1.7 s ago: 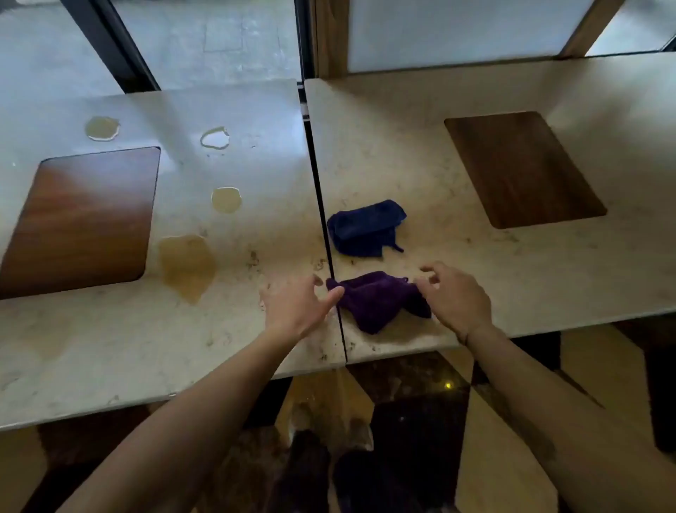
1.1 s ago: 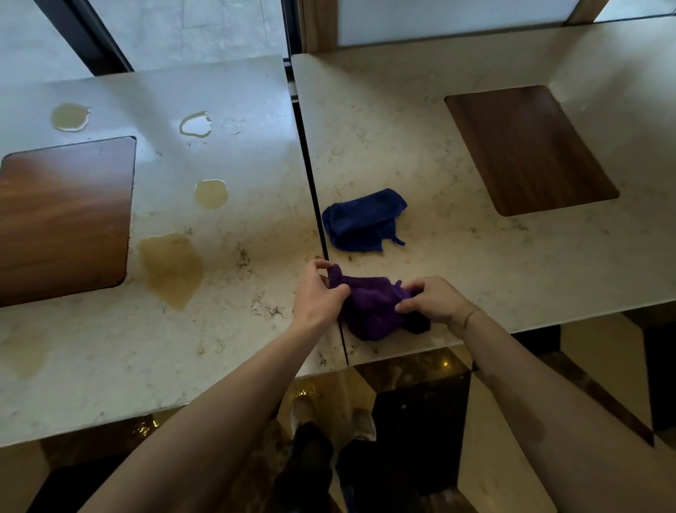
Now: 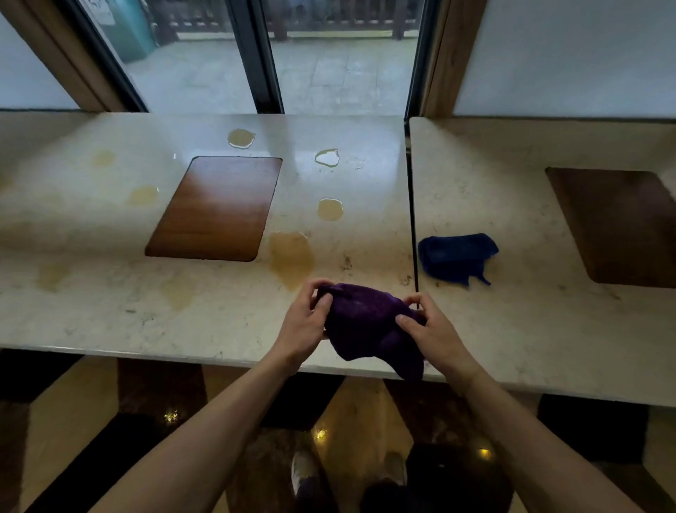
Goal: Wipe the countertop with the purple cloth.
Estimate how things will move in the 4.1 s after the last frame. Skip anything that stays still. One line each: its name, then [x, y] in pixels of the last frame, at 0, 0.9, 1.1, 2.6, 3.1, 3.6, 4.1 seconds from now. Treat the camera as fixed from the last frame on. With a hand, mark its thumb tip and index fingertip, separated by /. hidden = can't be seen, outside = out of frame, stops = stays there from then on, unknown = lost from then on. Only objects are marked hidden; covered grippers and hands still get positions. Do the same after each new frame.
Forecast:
purple cloth: [370, 325] [382, 325] [381, 324] [384, 138] [362, 132] [354, 193] [308, 314]
left hand: [327, 293]/[337, 283] [288, 300]/[288, 281] [255, 266]/[253, 251] [259, 229]/[251, 222] [258, 228]/[250, 218] [258, 223]/[252, 209] [257, 222]/[252, 206]
right hand: [398, 313]/[397, 304] [352, 327]/[361, 302] [352, 327]/[362, 300] [367, 137]/[374, 127] [349, 136]/[346, 127] [340, 197]/[342, 182] [290, 309]/[309, 288]

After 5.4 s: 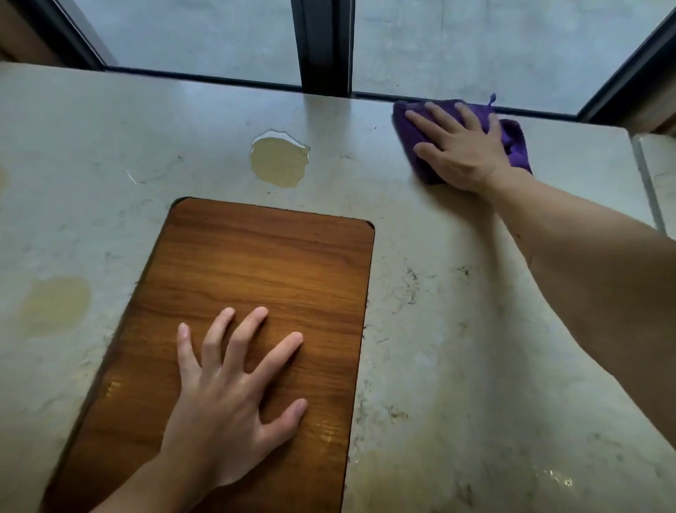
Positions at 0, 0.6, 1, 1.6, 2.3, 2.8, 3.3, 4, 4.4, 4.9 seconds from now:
purple cloth: [459, 143] [433, 487] outside outside [406, 134] [327, 157] outside outside [290, 279] [303, 107]
left hand: [306, 396]/[294, 335] [300, 402]/[297, 336] [263, 439]/[280, 367] [224, 427]/[261, 350] [235, 427]/[263, 348] [229, 414]/[258, 342] [193, 403]/[204, 343] [101, 397]/[133, 333] [111, 393]/[133, 331] [128, 383]/[140, 327]
right hand: [419, 149]/[410, 120] [365, 501]/[354, 426] outside outside/[331, 443] [360, 121]/[366, 94] [289, 177]/[270, 151] outside/[198, 508] outside/[127, 510] [244, 239]/[262, 203] [261, 86]/[258, 73]

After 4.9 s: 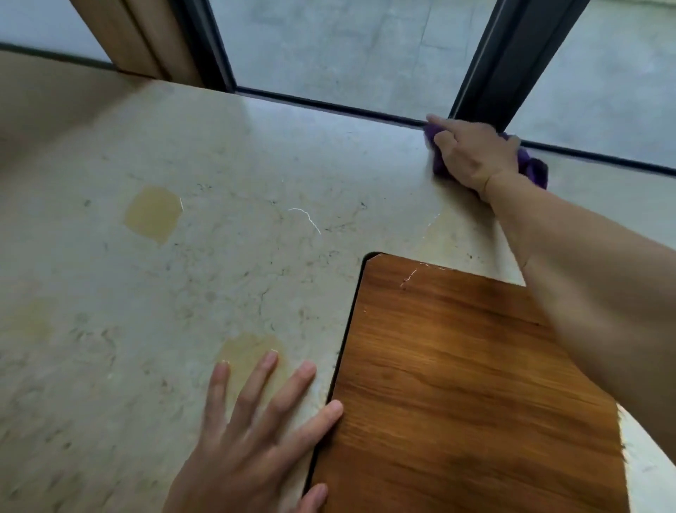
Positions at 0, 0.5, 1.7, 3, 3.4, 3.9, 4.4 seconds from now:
purple cloth: [486, 159] [458, 260] outside [355, 165] [277, 330] outside outside
left hand: [325, 474]/[329, 402] [320, 475]/[330, 397] [168, 378]/[185, 333] [167, 382]/[188, 329] [156, 374]/[159, 337] [137, 369]/[152, 329] [129, 371]/[159, 330]
right hand: [447, 134]/[433, 117] [405, 268]/[376, 240] outside [310, 159]/[293, 135] [218, 336]/[199, 293] outside outside

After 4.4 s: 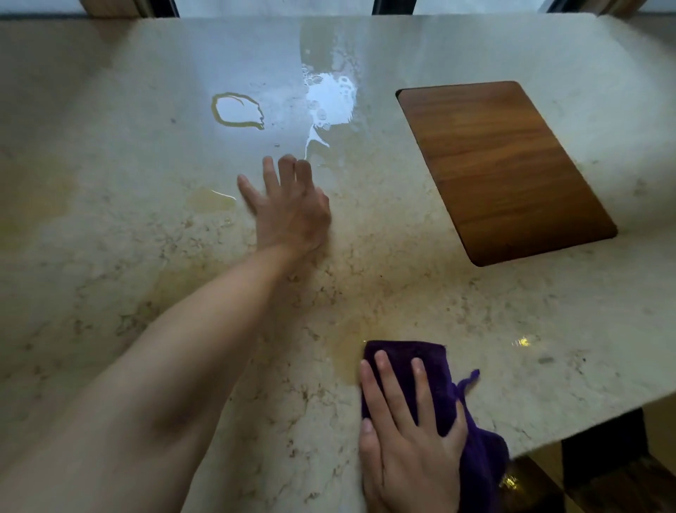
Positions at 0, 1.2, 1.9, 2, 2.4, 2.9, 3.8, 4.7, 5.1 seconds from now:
purple cloth: [431, 421] [301, 31] [305, 117] [322, 170] [384, 420] [323, 468] [277, 36] [249, 219] [291, 454]
left hand: [308, 193]/[296, 181] [168, 132]/[134, 112] [164, 138]/[139, 114] [160, 154]/[143, 135] [148, 261]/[143, 231] [139, 273]/[142, 234] [147, 286]/[139, 238] [133, 267]/[131, 217] [135, 270]/[133, 220]
right hand: [368, 422]/[367, 362] [256, 22]/[236, 8] [262, 136]/[241, 116] [277, 182]/[251, 161] [329, 448]/[303, 403] [255, 471]/[269, 411] [236, 26]/[230, 10] [203, 254]/[177, 229] [218, 473]/[214, 412]

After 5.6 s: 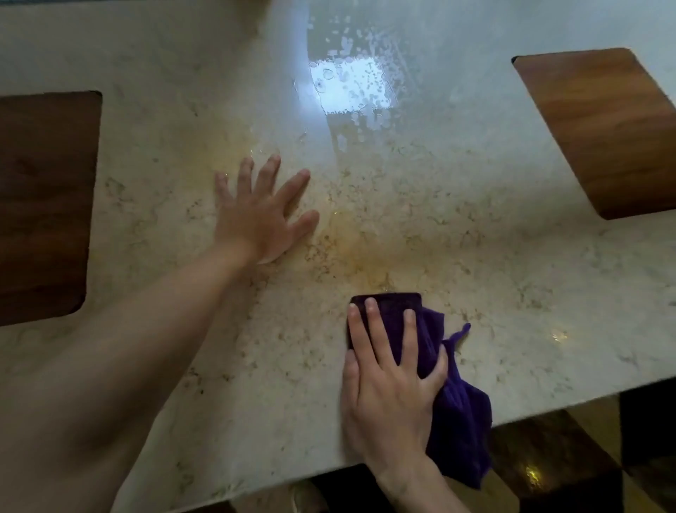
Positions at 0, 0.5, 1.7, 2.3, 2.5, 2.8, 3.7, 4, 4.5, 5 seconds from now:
purple cloth: [420, 379] [385, 136] [329, 97] [403, 398] [370, 407] [342, 318] [277, 17] [246, 31] [235, 203] [219, 463]
left hand: [314, 210]/[302, 170] [313, 221]/[303, 182] [285, 202]/[278, 183] [276, 211]/[281, 175] [282, 211]/[288, 175] [250, 178]/[257, 147] [132, 143]/[123, 118] [133, 146]/[123, 118] [119, 163]/[110, 137] [23, 224]/[21, 197]
right hand: [350, 354]/[356, 309] [334, 105]/[332, 78] [295, 121]/[281, 100] [355, 429]/[346, 381] [316, 435]/[315, 386] [279, 308]/[282, 270] [234, 3]/outside [205, 34]/[199, 24] [203, 229]/[193, 203] [161, 498]/[187, 440]

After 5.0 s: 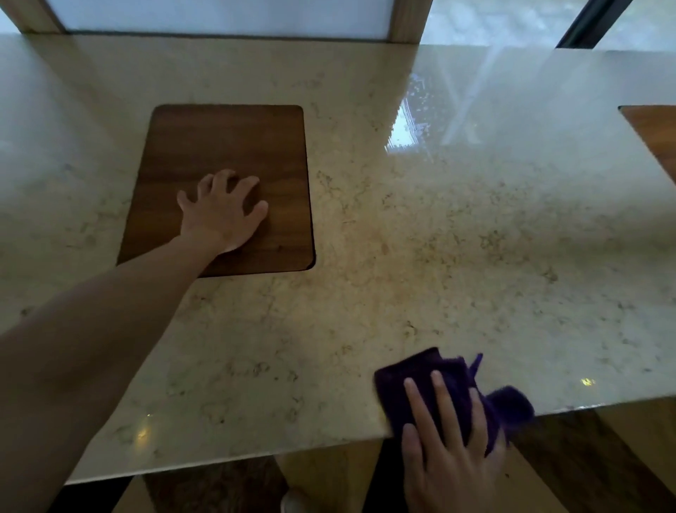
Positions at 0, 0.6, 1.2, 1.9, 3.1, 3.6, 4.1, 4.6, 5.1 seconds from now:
purple cloth: [446, 400] [386, 267] [373, 61] [387, 199] outside outside outside outside outside
left hand: [265, 201]/[254, 181] [267, 186]/[260, 165] [267, 191]/[258, 172] [267, 190]/[252, 171] outside/[464, 497] outside unknown
right hand: [401, 423]/[403, 384] [328, 256]/[329, 228] [344, 48]/[339, 37] [349, 212]/[329, 196] [548, 508]/[537, 484] outside unknown

